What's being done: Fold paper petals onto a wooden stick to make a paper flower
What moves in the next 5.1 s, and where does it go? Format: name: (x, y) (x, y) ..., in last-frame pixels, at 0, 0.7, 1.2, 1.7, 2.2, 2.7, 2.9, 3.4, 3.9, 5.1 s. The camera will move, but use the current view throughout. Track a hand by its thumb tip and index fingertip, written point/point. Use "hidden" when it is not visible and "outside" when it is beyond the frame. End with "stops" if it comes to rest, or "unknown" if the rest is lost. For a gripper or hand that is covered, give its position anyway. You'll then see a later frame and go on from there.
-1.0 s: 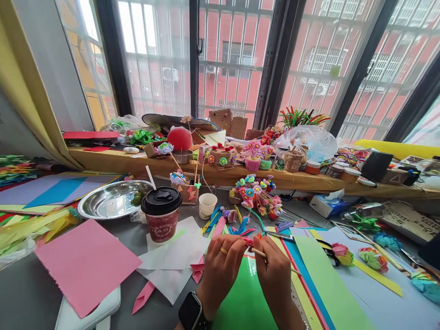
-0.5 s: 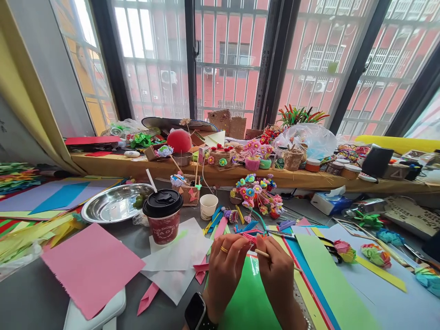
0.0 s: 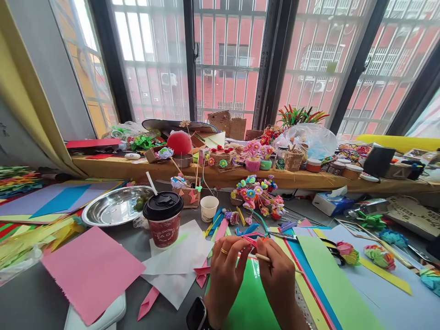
pink and blue paper flower: (249, 241) (247, 255) (247, 268) (249, 277) (249, 288) (247, 289) (248, 291) (247, 273) (248, 271) (246, 260)
wooden stick: (278, 264) (280, 254) (275, 252) (275, 258) (273, 265) (271, 267) (271, 271) (273, 266) (274, 263) (273, 260)
left hand: (246, 250)/(249, 245) (247, 247)/(246, 248) (249, 255)/(247, 255) (249, 260)/(246, 258) (252, 269)/(249, 267) (251, 272)/(246, 266) (252, 273)/(246, 267) (247, 259)/(244, 257) (247, 255)/(245, 257) (243, 253)/(244, 257)
right hand: (259, 245)/(255, 258) (257, 248)/(251, 241) (251, 255)/(254, 254) (250, 259)/(254, 257) (250, 270)/(256, 269) (251, 271)/(251, 268) (252, 274)/(251, 272) (252, 261)/(250, 261) (252, 257)/(250, 257) (254, 256)/(250, 257)

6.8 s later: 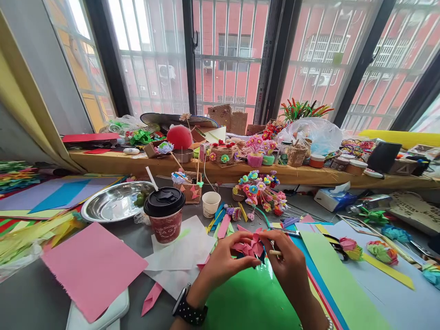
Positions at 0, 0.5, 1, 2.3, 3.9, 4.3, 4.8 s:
pink and blue paper flower: (251, 247) (248, 251) (247, 254) (249, 253) (244, 255) (251, 240) (252, 241)
left hand: (261, 263)/(256, 237) (259, 261)/(257, 243) (256, 259)/(254, 248) (237, 226)/(248, 238) unknown
right hand: (266, 242)/(259, 237) (259, 245)/(253, 242) (259, 249)/(251, 246) (261, 245)/(253, 242) (256, 249)/(248, 245) (265, 240)/(260, 233) (265, 240)/(257, 231)

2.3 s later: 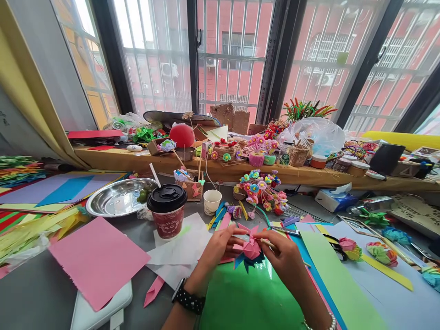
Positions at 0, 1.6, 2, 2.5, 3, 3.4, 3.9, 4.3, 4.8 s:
pink and blue paper flower: (249, 250) (244, 252) (251, 237) (252, 239) (252, 240) (248, 247) stops
right hand: (261, 243)/(253, 239) (256, 246)/(248, 243) (265, 238)/(260, 231) (265, 238)/(257, 229) (264, 242)/(256, 231) (261, 244)/(253, 238) (258, 243)/(251, 240) (255, 244)/(249, 241) (255, 244)/(248, 242)

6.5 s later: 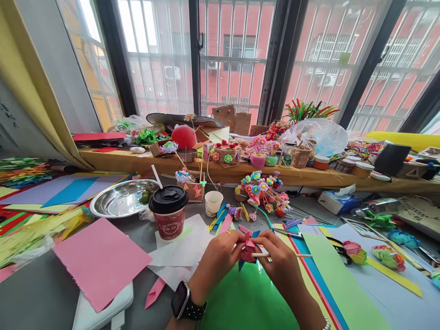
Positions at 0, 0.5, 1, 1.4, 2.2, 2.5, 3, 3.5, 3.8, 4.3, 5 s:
pink and blue paper flower: (248, 250) (248, 246) (249, 248) (252, 244) (243, 253) (242, 258) (243, 260) (242, 258) (244, 258) (242, 258) (241, 256)
wooden stick: (281, 255) (280, 255) (280, 255) (281, 257) (278, 256) (277, 257) (278, 260) (277, 263) stops
left hand: (244, 244)/(247, 245) (242, 243)/(246, 244) (243, 244)/(245, 246) (245, 241)/(250, 240) (248, 236)/(249, 235) (247, 236)/(245, 238) (248, 236)/(247, 237) (246, 234)/(245, 238) (247, 234)/(246, 237) (246, 233)/(244, 238) (244, 231)/(244, 234)
right hand: (256, 244)/(251, 243) (256, 244)/(250, 242) (253, 247)/(252, 245) (260, 244)/(253, 242) (257, 245)/(250, 243) (254, 247)/(248, 244) (256, 249)/(248, 245) (254, 252)/(248, 247) stops

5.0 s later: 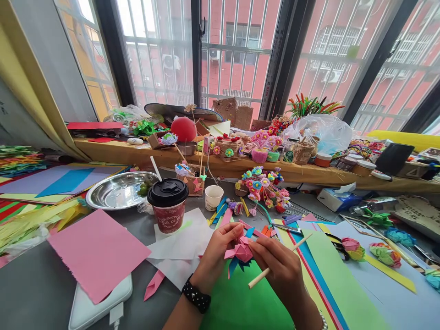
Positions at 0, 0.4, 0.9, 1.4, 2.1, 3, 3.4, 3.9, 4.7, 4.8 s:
pink and blue paper flower: (241, 251) (240, 251) (239, 252) (239, 230) (261, 225) (264, 226) (264, 226) (264, 226) (253, 234) (249, 235)
wooden stick: (280, 259) (280, 261) (279, 263) (288, 253) (285, 253) (291, 245) (290, 244) (289, 243) (285, 249) (282, 251)
left hand: (245, 227)/(244, 229) (245, 227)/(244, 230) (244, 226)/(242, 231) (238, 221)/(236, 221) (252, 241)/(256, 237) (254, 245)/(260, 235) (253, 245)/(260, 235) (253, 246)/(260, 235) (257, 247)/(246, 209) (258, 250)/(249, 211)
right hand: (254, 250)/(249, 245) (254, 250)/(248, 247) (253, 252)/(248, 250) (263, 238)/(259, 236) (266, 238)/(264, 240) (271, 231)/(269, 236) (272, 231)/(269, 234) (271, 231)/(270, 234) (266, 241)/(258, 243) (262, 245)/(254, 248)

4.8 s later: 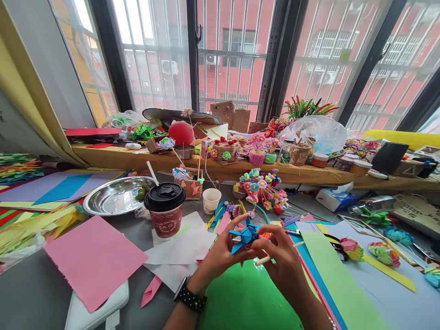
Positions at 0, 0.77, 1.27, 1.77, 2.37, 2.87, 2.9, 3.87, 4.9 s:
pink and blue paper flower: (247, 237) (238, 226) (239, 229) (244, 234) (247, 239) (246, 241) (246, 241) (244, 239) (248, 247)
wooden stick: (279, 253) (282, 225) (265, 240) (273, 252) (282, 250) (278, 250) (278, 250) (279, 249) (287, 264)
left hand: (255, 253)/(247, 214) (243, 242)/(238, 209) (247, 238)/(240, 218) (253, 247)/(247, 222) (247, 242)/(247, 232) (248, 246)/(249, 245) (248, 246)/(249, 245) (242, 243)/(246, 244) (247, 249)/(250, 250)
right hand: (260, 247)/(252, 250) (290, 229)/(274, 224) (264, 241)/(258, 241) (255, 244)/(250, 242) (254, 242)/(251, 246) (252, 244)/(248, 249) (252, 244)/(248, 249) (251, 242)/(244, 243) (252, 242)/(253, 253)

